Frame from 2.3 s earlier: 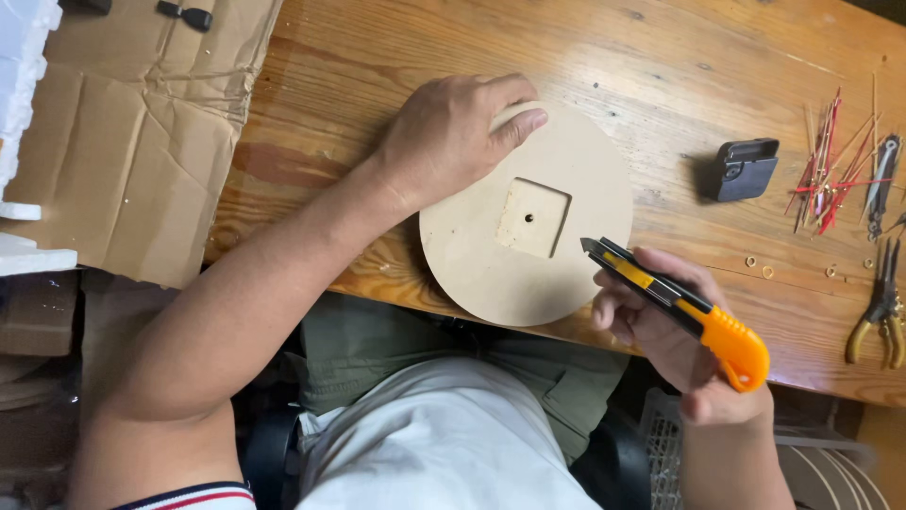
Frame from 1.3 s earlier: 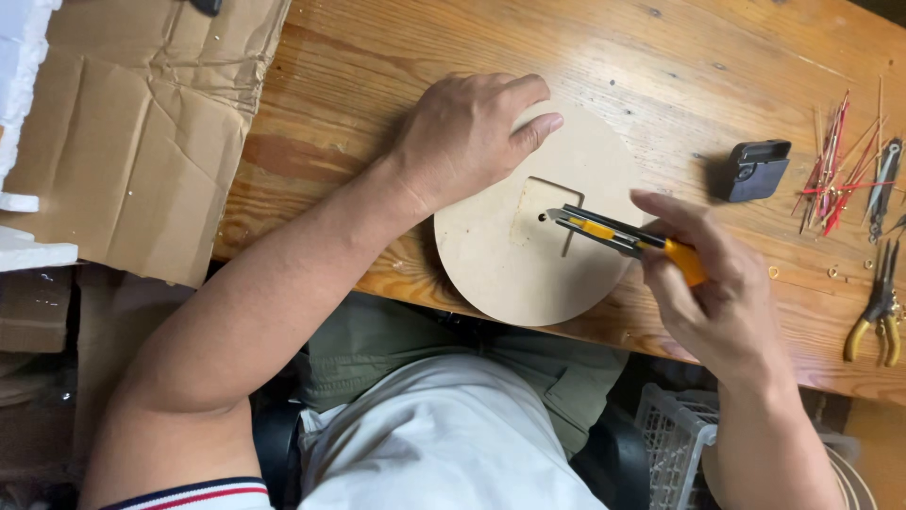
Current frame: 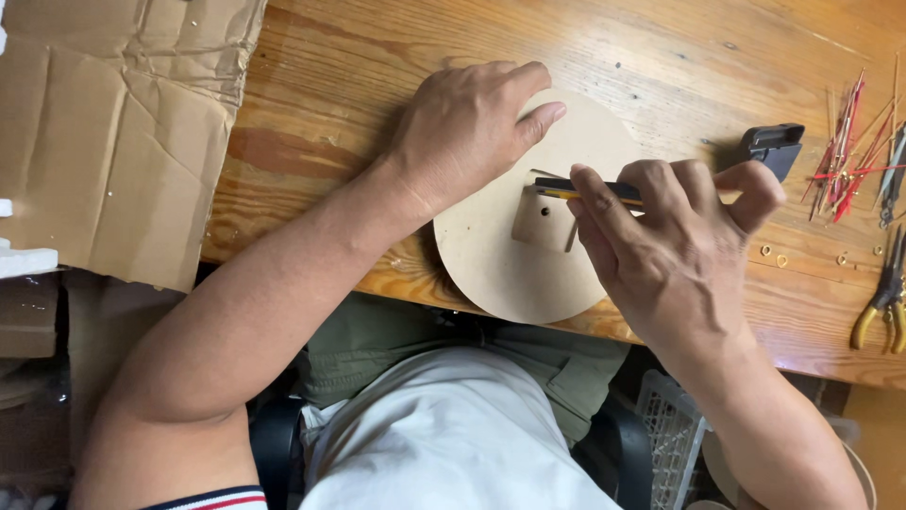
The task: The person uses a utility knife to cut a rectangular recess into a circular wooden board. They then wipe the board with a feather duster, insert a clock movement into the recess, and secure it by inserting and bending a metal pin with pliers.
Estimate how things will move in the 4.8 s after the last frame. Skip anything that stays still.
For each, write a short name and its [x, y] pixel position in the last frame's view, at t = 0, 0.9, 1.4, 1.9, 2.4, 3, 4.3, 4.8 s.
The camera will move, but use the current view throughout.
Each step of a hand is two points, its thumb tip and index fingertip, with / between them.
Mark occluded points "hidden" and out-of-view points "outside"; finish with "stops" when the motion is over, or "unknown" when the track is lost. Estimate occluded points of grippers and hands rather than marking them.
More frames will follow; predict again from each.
round wooden board with recess: [541, 207] [540, 206] [541, 205] [541, 205] [544, 199] [621, 146] [648, 127] [625, 128]
orange and black utility knife: [623, 194] [620, 206] [608, 227] [609, 219] [626, 219] [770, 192] [631, 206] [613, 208]
left hand: [559, 113]/[526, 104] [560, 112]/[529, 100] [558, 113]/[524, 103] [558, 112]/[527, 101] [561, 101]/[528, 88] [577, 127]/[520, 108] [547, 207]/[528, 185] [519, 212]/[517, 179]
right hand: [581, 185]/[570, 172] [577, 202]/[575, 187] [569, 222]/[562, 211] [573, 211]/[561, 199] [600, 214]/[611, 193] [724, 184]/[721, 184] [618, 203]/[632, 168] [590, 197]/[599, 160]

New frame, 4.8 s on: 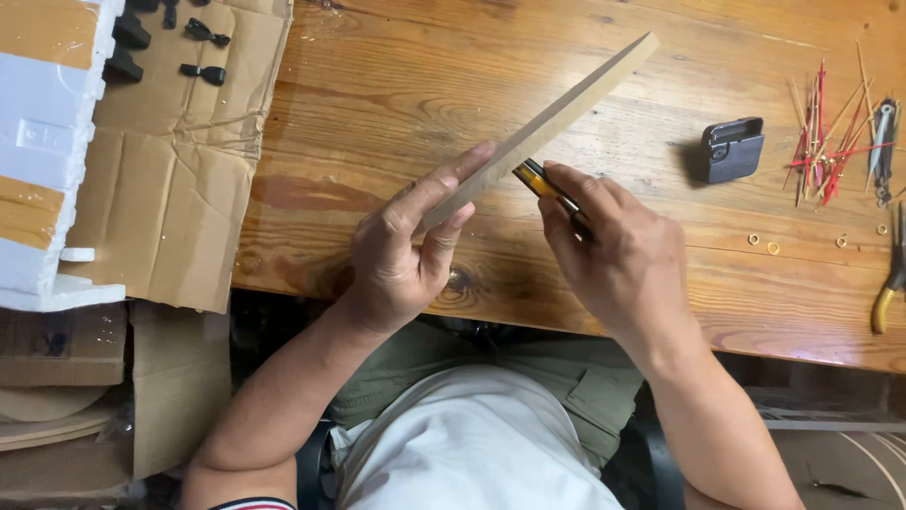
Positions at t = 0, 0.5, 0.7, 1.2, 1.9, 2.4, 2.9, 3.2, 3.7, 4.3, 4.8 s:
round wooden board with recess: [535, 136] [537, 148] [534, 145] [549, 158] [549, 161] [551, 169] [552, 172] [552, 176] [549, 173] stops
left hand: [465, 215]/[453, 187] [461, 232]/[456, 204] [460, 231]/[455, 199] [466, 237]/[490, 198] [465, 236]/[488, 204] [449, 237]/[496, 212] [447, 239]/[497, 215] [442, 245]/[495, 220] [451, 240]/[488, 216] [447, 241]/[483, 214] [446, 243]/[481, 220]
right hand: [547, 201]/[550, 169] [550, 203]/[551, 192] [547, 207]/[551, 185] [564, 200]/[575, 202] [572, 188]/[570, 211] [559, 198]/[567, 227] [566, 202]/[564, 231] [556, 203]/[553, 224] [556, 227]/[553, 235] [541, 220]/[538, 223] [537, 231]/[524, 208]

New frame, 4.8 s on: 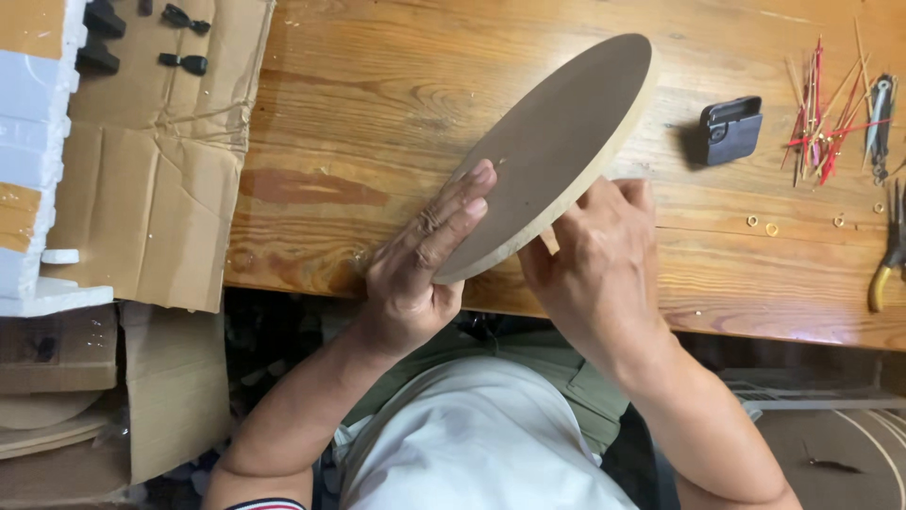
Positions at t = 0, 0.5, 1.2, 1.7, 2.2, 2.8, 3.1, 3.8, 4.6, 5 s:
right hand: [537, 217]/[523, 194] [515, 228]/[520, 209] [557, 209]/[553, 214] [529, 206]/[538, 209] [541, 218]/[543, 221] [552, 215]/[555, 230] [554, 199]/[553, 222] [557, 214]/[555, 233] [554, 217]/[550, 223] [543, 223]/[530, 213]

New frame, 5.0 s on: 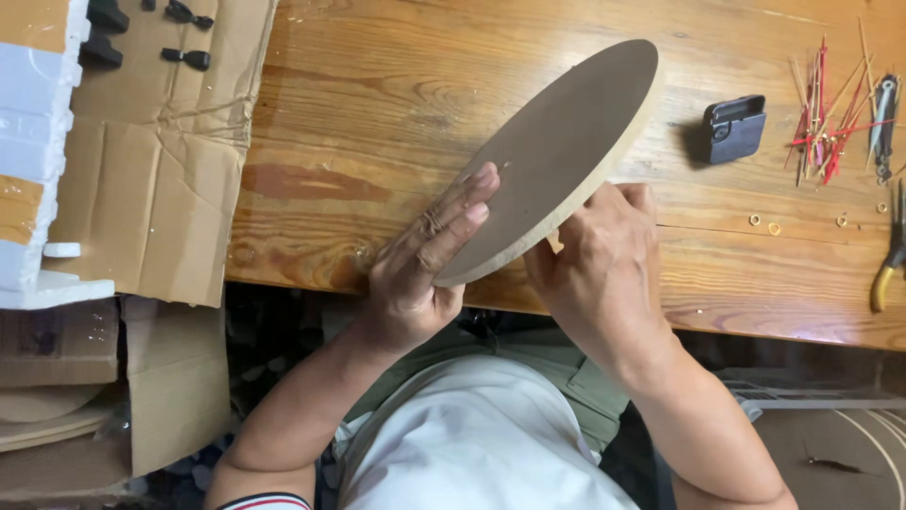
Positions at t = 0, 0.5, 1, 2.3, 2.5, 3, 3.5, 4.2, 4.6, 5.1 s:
round wooden board with recess: [548, 163] [543, 161] [543, 164] [517, 153] [522, 157] [526, 158] [532, 158] [528, 158] [532, 162] [536, 163]
orange and black utility knife: hidden hidden hidden [540, 199] [522, 222] [551, 205] hidden hidden hidden hidden
left hand: [450, 240]/[485, 212] [454, 242]/[479, 208] [450, 244]/[482, 212] [447, 251]/[447, 209] [448, 253]/[452, 212] [449, 247]/[456, 212] [448, 239]/[461, 212] [446, 243]/[459, 213] [448, 248]/[461, 216] [447, 243]/[467, 215]
right hand: [544, 221]/[531, 211] [524, 226]/[531, 213] [515, 236]/[520, 222] [510, 190]/[521, 181] [497, 218]/[506, 206] [525, 194]/[546, 211] [549, 199]/[549, 177] [543, 199]/[539, 176] [539, 203]/[539, 200] [545, 207]/[543, 205]

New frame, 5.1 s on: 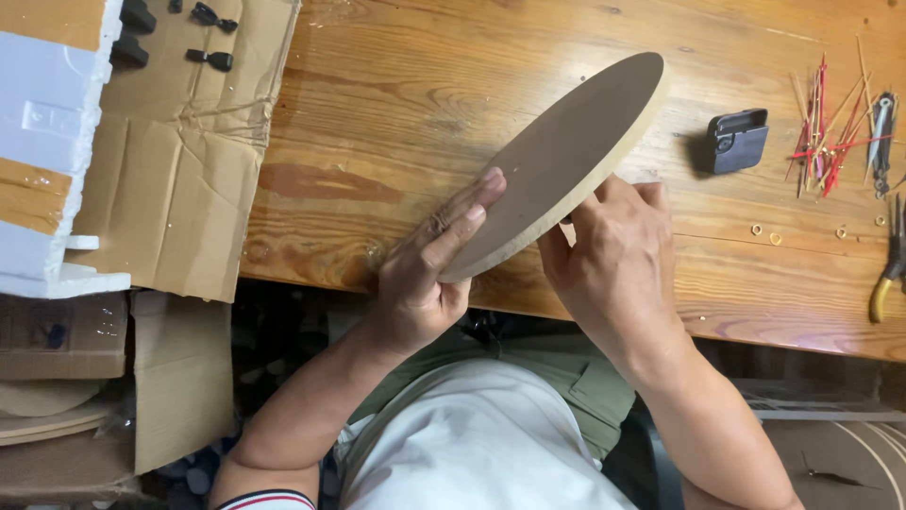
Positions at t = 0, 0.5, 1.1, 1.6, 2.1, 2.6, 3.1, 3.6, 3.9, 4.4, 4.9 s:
round wooden board with recess: [552, 167] [552, 168] [554, 164] [551, 164] [521, 132] [496, 119] [527, 135] [534, 139] [533, 141] [535, 146] [541, 152]
orange and black utility knife: hidden hidden [545, 232] [550, 233] [583, 212] [599, 170] [592, 188] [608, 195] [605, 200] [605, 207] [543, 224]
left hand: [462, 243]/[485, 216] [465, 248]/[484, 217] [471, 247]/[485, 214] [477, 249]/[482, 211] [456, 228]/[448, 187] [447, 218]/[428, 187] [469, 231]/[456, 190] [474, 233]/[465, 190] [473, 235]/[466, 193] [475, 237]/[471, 195] [476, 242]/[473, 197]
right hand: [555, 212]/[553, 210] [524, 233]/[530, 214] [522, 225]/[530, 217] [516, 221]/[513, 194] [543, 201]/[551, 186] [559, 148]/[547, 144] [552, 155]/[536, 153] [543, 160]/[553, 168] [535, 170]/[554, 176] [541, 171]/[553, 184] [518, 209]/[540, 227]

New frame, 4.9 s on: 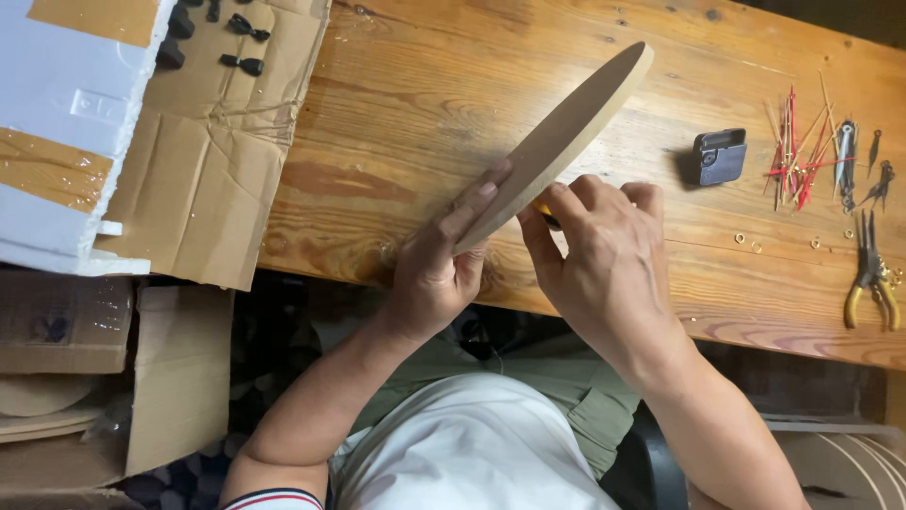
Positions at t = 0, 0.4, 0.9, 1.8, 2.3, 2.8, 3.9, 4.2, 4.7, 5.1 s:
round wooden board with recess: [552, 149] [555, 149] [526, 137] [431, 82] [399, 55] [262, 2] outside outside outside outside
orange and black utility knife: [552, 215] [567, 223] [655, 232] [823, 288] stops
dark feather duster with green handle: hidden hidden hidden outside hidden hidden [522, 25] [541, 31] [716, 18] [571, 99]
left hand: [489, 232]/[490, 188] [492, 230]/[495, 189] [470, 211]/[459, 186] [387, 150]/[373, 160] [360, 137]/[310, 112] [238, 117]/[158, 89] outside outside outside outside
right hand: [527, 204]/[547, 222] [522, 212]/[515, 204] [623, 224]/[625, 200] outside unknown

